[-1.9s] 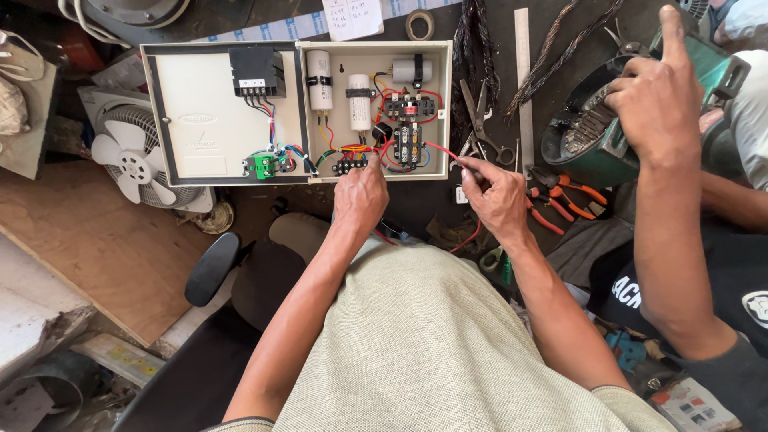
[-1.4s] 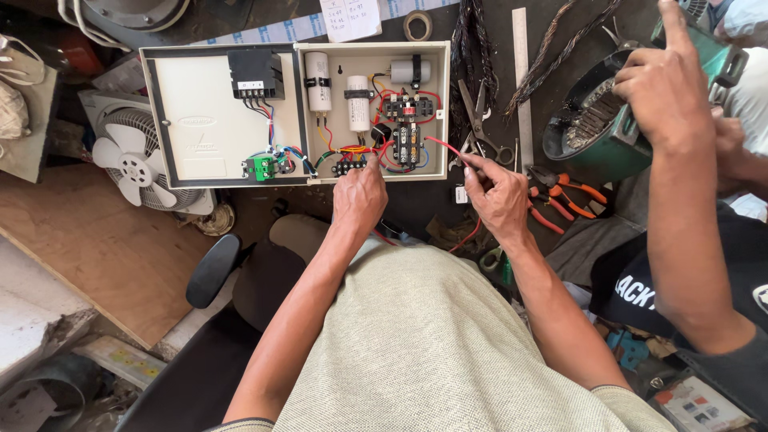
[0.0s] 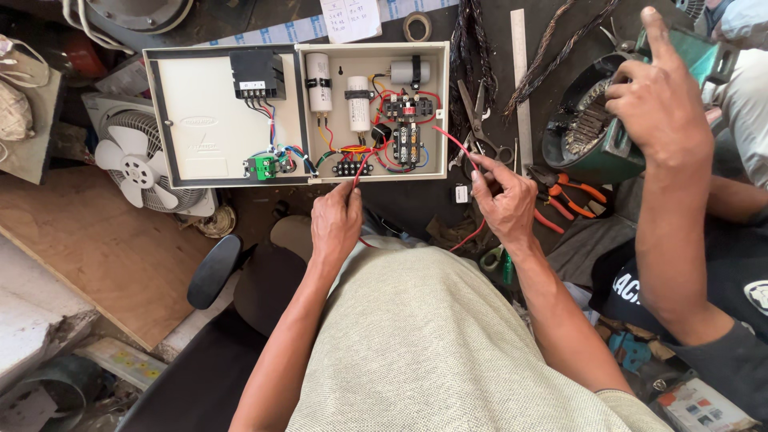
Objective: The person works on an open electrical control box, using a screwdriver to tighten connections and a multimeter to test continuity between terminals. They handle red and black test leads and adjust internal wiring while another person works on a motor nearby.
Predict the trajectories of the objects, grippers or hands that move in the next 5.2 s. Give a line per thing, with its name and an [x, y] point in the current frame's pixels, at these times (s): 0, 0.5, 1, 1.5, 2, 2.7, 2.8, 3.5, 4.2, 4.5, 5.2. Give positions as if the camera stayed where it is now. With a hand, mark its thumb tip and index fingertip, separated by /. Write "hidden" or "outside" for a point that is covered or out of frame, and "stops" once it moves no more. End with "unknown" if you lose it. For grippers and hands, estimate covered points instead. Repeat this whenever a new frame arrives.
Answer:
red test lead: [472, 161] [471, 161] [469, 159] [468, 158] [463, 160] [464, 160] [464, 160] [467, 157] [468, 157] [466, 157] [329, 183]
red test lead: [356, 180] [356, 181] [377, 161] [377, 155] [377, 155] [377, 156] [377, 156] [379, 152] [379, 151] [381, 151] [350, 179]
left hand: [356, 186]/[357, 190] [355, 185]/[357, 189] [376, 168]/[373, 171] [376, 161]/[372, 166] [377, 162]/[374, 166] [376, 163]/[372, 166] [376, 163]/[372, 166] [377, 161]/[373, 167] [379, 159]/[375, 165] [380, 159]/[376, 161] [356, 190]/[369, 191]
right hand: [474, 171]/[473, 154] [472, 172]/[471, 155] [471, 171]/[471, 154] [471, 170]/[470, 153] [465, 169]/[463, 155] [466, 169]/[464, 155] [466, 168]/[464, 154] [469, 165]/[467, 151] [469, 163]/[466, 150] [470, 164]/[467, 152] [390, 209]/[387, 200]

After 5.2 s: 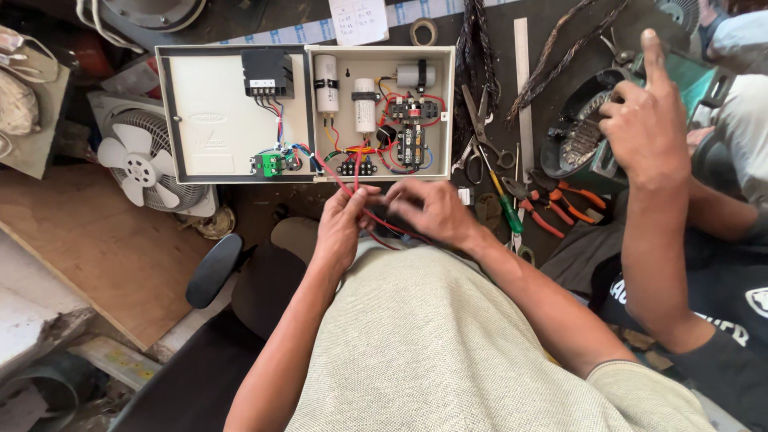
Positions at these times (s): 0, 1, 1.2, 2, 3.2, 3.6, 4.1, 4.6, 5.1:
red test lead: [336, 181] [329, 188] [331, 189] [325, 192] [329, 191] [334, 191] [367, 180] [483, 154] [482, 161]
red test lead: [356, 178] [343, 180] [344, 180] [339, 183] [343, 182] [347, 180] [372, 168] [382, 170] [385, 164]
left hand: [362, 189]/[375, 190] [351, 189]/[362, 190] [351, 189]/[362, 190] [347, 192]/[359, 193] [351, 192]/[362, 191] [357, 189]/[367, 190] [378, 182]/[388, 184] [382, 176]/[380, 168] [386, 169]/[383, 173]
right hand: [395, 208]/[393, 199] [409, 154]/[414, 139] [408, 148]/[412, 138] [409, 146]/[410, 132] [409, 146]/[411, 134] [412, 144]/[413, 132] [397, 204]/[389, 179] [488, 166]/[487, 150] [486, 171]/[486, 156]

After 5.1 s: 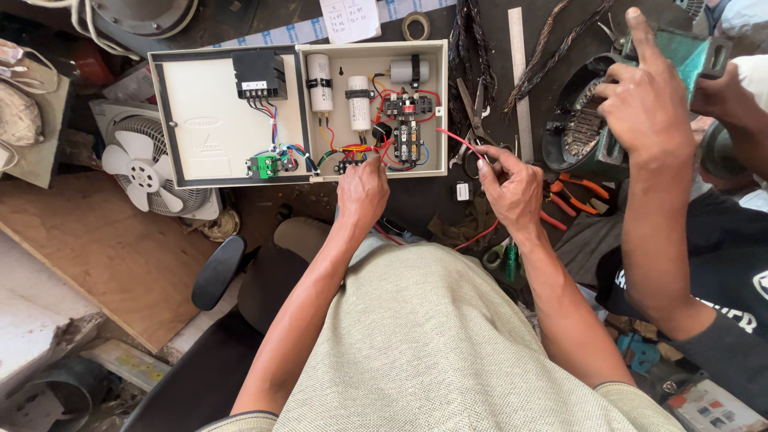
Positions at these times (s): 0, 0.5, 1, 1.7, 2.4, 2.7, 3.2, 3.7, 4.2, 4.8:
red test lead: [476, 152] [464, 148] stops
left hand: [381, 165]/[378, 168] [385, 164]/[382, 170] [386, 163]/[383, 170] [386, 161]/[384, 167] [378, 165]/[376, 166] [378, 165]/[378, 158] [378, 164]/[377, 158] [378, 162]/[373, 165] [377, 160]/[374, 161] [377, 159]/[373, 152]
right hand: [480, 162]/[480, 147] [466, 152]/[462, 144] [462, 149]/[459, 142] [443, 145]/[443, 143] [444, 146]/[443, 143] [445, 145]/[445, 142] [451, 147]/[450, 142] stops

